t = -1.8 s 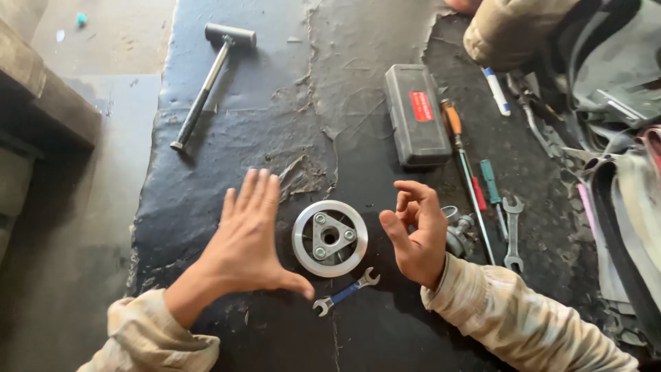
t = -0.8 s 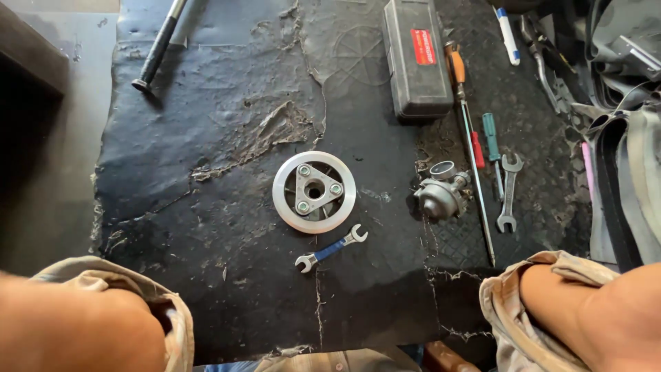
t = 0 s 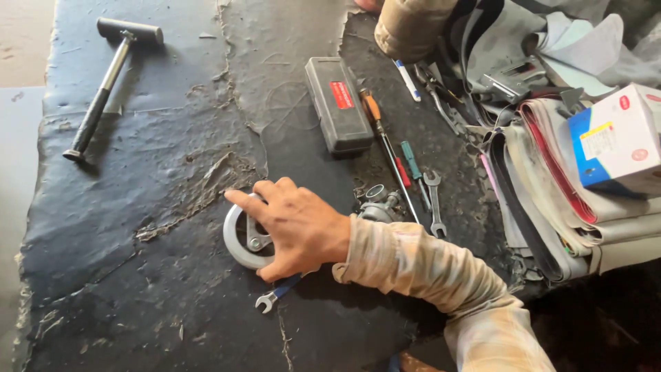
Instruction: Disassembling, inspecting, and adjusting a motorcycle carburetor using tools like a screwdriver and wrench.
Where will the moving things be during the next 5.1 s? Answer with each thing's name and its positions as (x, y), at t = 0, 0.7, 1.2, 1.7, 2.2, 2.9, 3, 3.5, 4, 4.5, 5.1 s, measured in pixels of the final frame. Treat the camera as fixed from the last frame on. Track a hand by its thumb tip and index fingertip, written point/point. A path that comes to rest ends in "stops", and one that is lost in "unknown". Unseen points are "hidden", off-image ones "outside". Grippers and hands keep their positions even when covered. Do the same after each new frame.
round silver clutch hub: (254, 234) (433, 107) (432, 134) stops
grey metal carburetor: (378, 208) (378, 208) (378, 208) (342, 239) (261, 252) (232, 240) (231, 237) (221, 240) (211, 235) (216, 241) (223, 234)
small red-handled screwdriver: (399, 163) (399, 163) (399, 163) (399, 163) (399, 163) (399, 163) (399, 163) (399, 163) (398, 170) (336, 211) (318, 234)
green-handled screwdriver: (415, 172) (415, 172) (415, 172) (415, 172) (415, 172) (413, 177) (413, 172) (420, 154) stops
right hand: (269, 269)/(232, 185) (415, 127)/(443, 67) (390, 238)/(374, 171) (358, 259)/(338, 214) (388, 188)/(393, 167) (412, 182)/(420, 166) (417, 180)/(423, 165) (427, 163)/(427, 144) (409, 173)/(417, 171) (360, 217)/(356, 205) (338, 237)/(331, 242)

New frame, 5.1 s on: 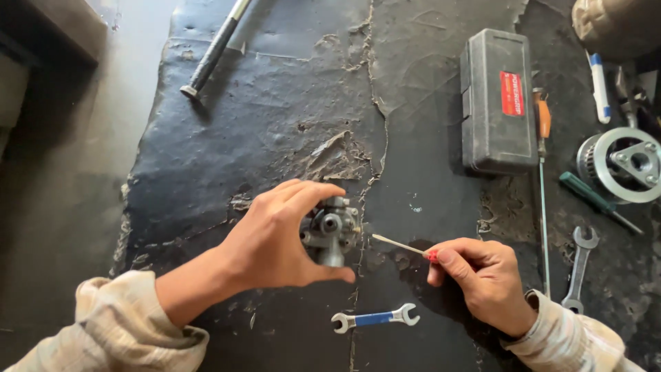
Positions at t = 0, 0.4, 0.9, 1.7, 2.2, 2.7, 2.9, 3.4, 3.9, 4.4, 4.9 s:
grey metal carburetor: (330, 229) (336, 245) (340, 249) (341, 252) stops
small brass screw with spring: (357, 229) (357, 229) (368, 236) (373, 233) (373, 236) (372, 239) (373, 238) (371, 242) (368, 246) (367, 251) (366, 254)
left hand: (345, 278)/(340, 193) (350, 281)/(348, 211) (355, 286)/(351, 212) (355, 291)/(351, 215) stops
right hand: (441, 254)/(428, 255) (437, 261)/(427, 259) (434, 266)/(429, 259) (433, 268)/(429, 253) (430, 267)/(431, 255) (435, 265)/(439, 244) (434, 267)/(443, 241) (436, 267)/(445, 240) (435, 269)/(441, 239) (440, 266)/(437, 242) (441, 270)/(437, 244)

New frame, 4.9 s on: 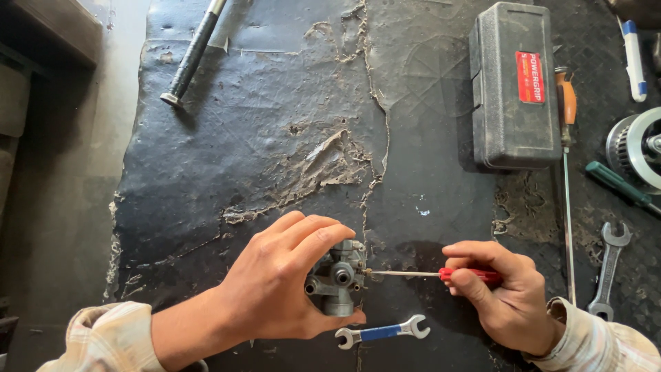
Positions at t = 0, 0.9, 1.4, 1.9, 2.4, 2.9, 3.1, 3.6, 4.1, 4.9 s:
small red-handled screwdriver: (440, 275) (440, 273) (439, 273) (439, 274) (438, 275) (421, 271) (423, 286) (375, 273) (385, 273) (395, 267)
small brass screw with spring: (368, 273) (367, 272) (368, 270) (369, 272) (369, 273) (366, 280) (366, 280) (368, 279) (380, 289) (375, 310)
left hand: (357, 318)/(348, 233) (357, 317)/(347, 233) (359, 317)/(348, 233) (358, 317)/(348, 234) (357, 320)/(348, 234) (351, 324)/(345, 241) (350, 324)/(344, 241) (351, 328)/(345, 244) (351, 321)/(345, 234) (361, 315)/(359, 312)
right hand: (455, 281)/(451, 251) (448, 282)/(458, 249) (451, 277)/(452, 247) (449, 285)/(450, 251) (435, 283)/(443, 261) (421, 276)/(431, 264) (392, 283)/(398, 268) (376, 286)/(376, 270) (390, 292)/(393, 280) (380, 318)/(384, 302)

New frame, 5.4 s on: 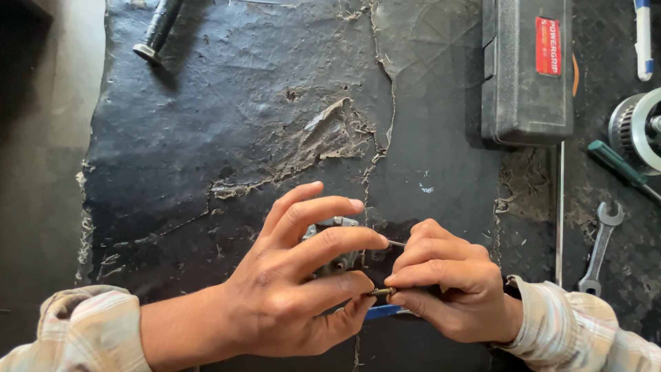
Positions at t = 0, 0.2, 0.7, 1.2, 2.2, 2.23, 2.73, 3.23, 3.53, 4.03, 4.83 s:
right hand: (391, 302)/(394, 281) (392, 306)/(395, 289) (396, 305)/(397, 288) (397, 305)/(397, 289) (399, 301)/(395, 292) stops

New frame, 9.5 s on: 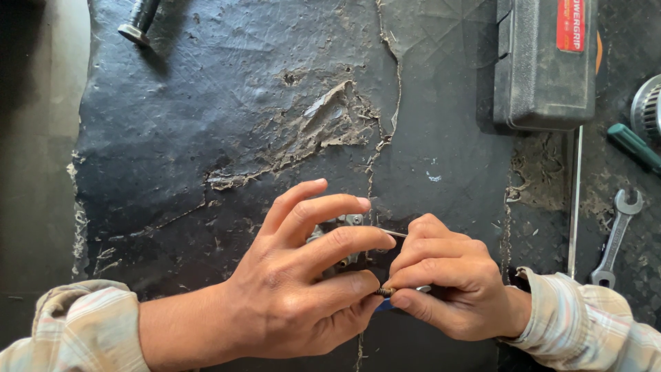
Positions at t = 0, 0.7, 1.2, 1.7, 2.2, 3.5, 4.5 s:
small red-handled screwdriver: (400, 236) (400, 236) (400, 236) (401, 236) (402, 235) (439, 245) (455, 262)
small brass screw with spring: (386, 292) (386, 293) (385, 294) (385, 291) (387, 291) hidden (455, 161)
left hand: (377, 295)/(362, 294) (376, 294)/(364, 295) (369, 292)/(360, 294) (367, 292)/(358, 291) (370, 293)/(359, 292) (368, 302)/(376, 290) (371, 311)/(394, 246)
right hand: (393, 304)/(395, 292) (391, 305)/(395, 293) (396, 302)/(398, 292) (397, 299)/(400, 289) (398, 299)/(400, 289) (380, 308)/(384, 283) (445, 164)/(449, 149)

